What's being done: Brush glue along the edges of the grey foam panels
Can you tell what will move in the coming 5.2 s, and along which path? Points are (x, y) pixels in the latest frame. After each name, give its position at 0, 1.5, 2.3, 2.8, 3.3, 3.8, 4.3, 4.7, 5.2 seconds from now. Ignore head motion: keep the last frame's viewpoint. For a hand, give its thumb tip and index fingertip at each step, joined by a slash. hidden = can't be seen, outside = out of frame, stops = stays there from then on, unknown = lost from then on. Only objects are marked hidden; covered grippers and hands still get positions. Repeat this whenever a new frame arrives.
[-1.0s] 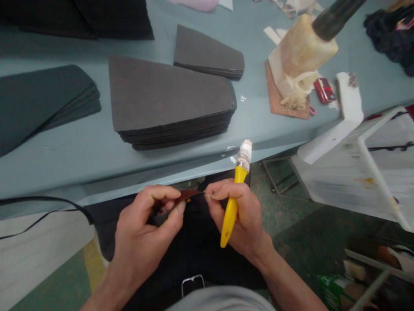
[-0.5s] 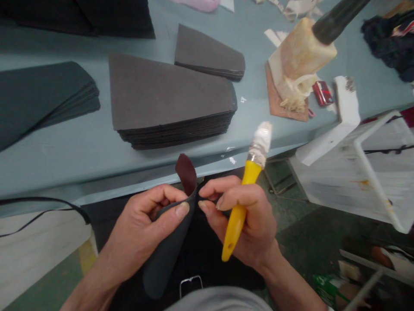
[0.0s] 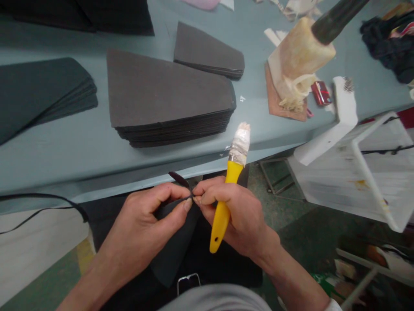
yellow-handled glue brush: (231, 181) (225, 181) (218, 181) (223, 183) (223, 182) (212, 177) (224, 183) (219, 190) (214, 191)
dark grey foam panel: (176, 233) (180, 241) (177, 243) (177, 242) (179, 245) (179, 245) (178, 239) (180, 240) (181, 242)
left hand: (187, 200)/(192, 205) (195, 205)/(194, 217) (191, 208)/(192, 220) (186, 205)/(189, 217) (184, 204)/(191, 213) (186, 202)/(189, 216) (187, 203)/(188, 212) (185, 203)/(191, 208) (187, 205)/(192, 217)
right hand: (201, 203)/(200, 212) (198, 203)/(210, 194) (195, 205)/(206, 196) (194, 202)/(207, 197) (198, 200)/(205, 206) (202, 201)/(196, 210) (198, 200)/(204, 201) (193, 203)/(193, 207) (197, 201)/(197, 209)

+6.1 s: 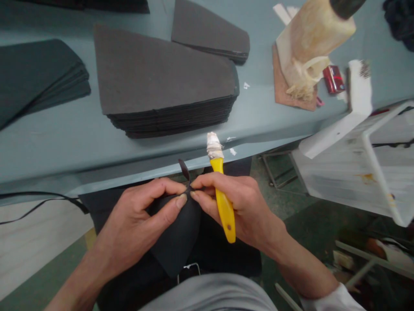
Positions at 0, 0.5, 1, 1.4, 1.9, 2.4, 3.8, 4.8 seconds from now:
yellow-handled glue brush: (220, 183) (217, 181) (212, 178) (208, 173) (228, 168) (218, 182) (212, 170) (229, 165)
left hand: (185, 195)/(186, 200) (180, 193)/(187, 196) (183, 194)/(191, 197) (184, 190)/(190, 196) (182, 193)/(186, 202) (180, 194)/(184, 200) (188, 188)/(191, 198) (182, 197)/(186, 209)
right hand: (193, 196)/(191, 194) (194, 192)/(191, 191) (198, 186)/(197, 193) (197, 182)/(199, 191) (211, 175)/(207, 181) (194, 193)/(191, 192) (202, 178)/(205, 194) (213, 173)/(211, 182)

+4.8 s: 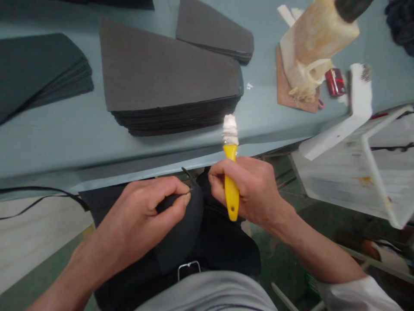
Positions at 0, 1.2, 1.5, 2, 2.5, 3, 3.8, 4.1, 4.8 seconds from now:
yellow-handled glue brush: (231, 165) (216, 178) (209, 173) (213, 170) (230, 163) (224, 185) (219, 185) (220, 177) (235, 162)
dark grey foam panel: (180, 228) (179, 228) (180, 229) (179, 230) (179, 232) (177, 227) (178, 229) (180, 233) (170, 236)
left hand: (183, 196)/(187, 208) (185, 193)/(193, 199) (185, 191)/(190, 199) (184, 194)/(188, 205) (182, 201)/(188, 211) (183, 195)/(187, 198) (185, 194)/(194, 195) (183, 196)/(193, 199) (179, 199)/(177, 209)
right hand: (215, 172)/(212, 181) (204, 183)/(201, 191) (199, 181)/(202, 195) (203, 180)/(203, 191) (215, 173)/(212, 181) (196, 196)/(197, 191) (199, 192)/(198, 194) (207, 184)/(202, 191) (221, 166)/(215, 171)

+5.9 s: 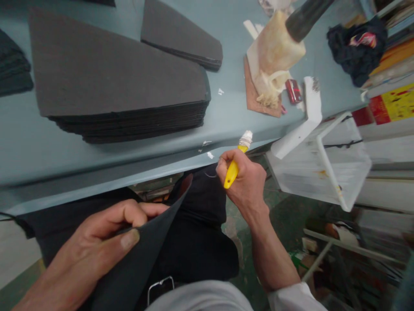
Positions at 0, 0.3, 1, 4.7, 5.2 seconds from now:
yellow-handled glue brush: (237, 161) (244, 166) (246, 171) (244, 176) (259, 185)
dark grey foam panel: (136, 259) (138, 253) (156, 235) (176, 195) (216, 198)
left hand: (153, 226)/(138, 240) (144, 215)/(140, 243) (174, 207)/(169, 204) (173, 174)/(150, 196) (211, 173)/(194, 184)
right hand: (224, 161)/(221, 163) (230, 166)/(229, 169) (211, 183)/(223, 170) (219, 175)/(227, 178) (248, 178)/(248, 186)

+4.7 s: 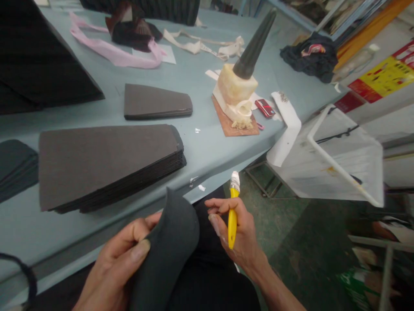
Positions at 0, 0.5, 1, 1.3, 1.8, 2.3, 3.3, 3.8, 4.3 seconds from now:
yellow-handled glue brush: (234, 208) (252, 213) (262, 200) (255, 195) (253, 188) (225, 164) (186, 173) (188, 142) (165, 135)
dark grey foam panel: (165, 251) (209, 241) (206, 228) (210, 217) (205, 206) (158, 203) (114, 247) (87, 219) (35, 214)
left hand: (156, 233)/(142, 257) (196, 218)/(186, 229) (194, 220)/(182, 240) (195, 212)/(183, 232) (186, 207)/(179, 228) (128, 207)/(129, 217) (43, 273)/(125, 240) outside/(84, 212) outside
right hand: (210, 213)/(218, 215) (238, 210)/(243, 216) (268, 204)/(251, 199) (273, 193)/(242, 192) (244, 185)/(238, 183) (210, 167)/(207, 167) (164, 172)/(147, 176) (154, 127)/(151, 120) (142, 137)/(135, 134)

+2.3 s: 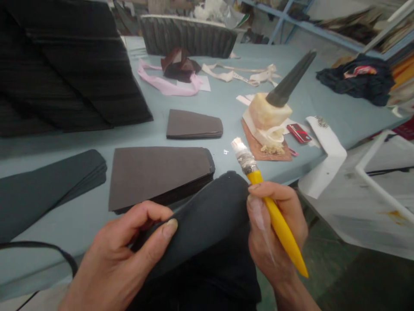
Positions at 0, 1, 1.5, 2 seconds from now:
yellow-handled glue brush: (265, 199) (239, 210) (247, 186) (218, 170)
dark grey foam panel: (197, 223) (165, 259) (149, 229) (117, 216)
left hand: (172, 222)/(167, 229) (119, 267)/(162, 250) (75, 269)/(134, 216) (72, 206)/(85, 183)
right hand: (249, 198)/(246, 198) (216, 203)/(205, 206) (219, 169)/(215, 162) (199, 168)/(194, 165)

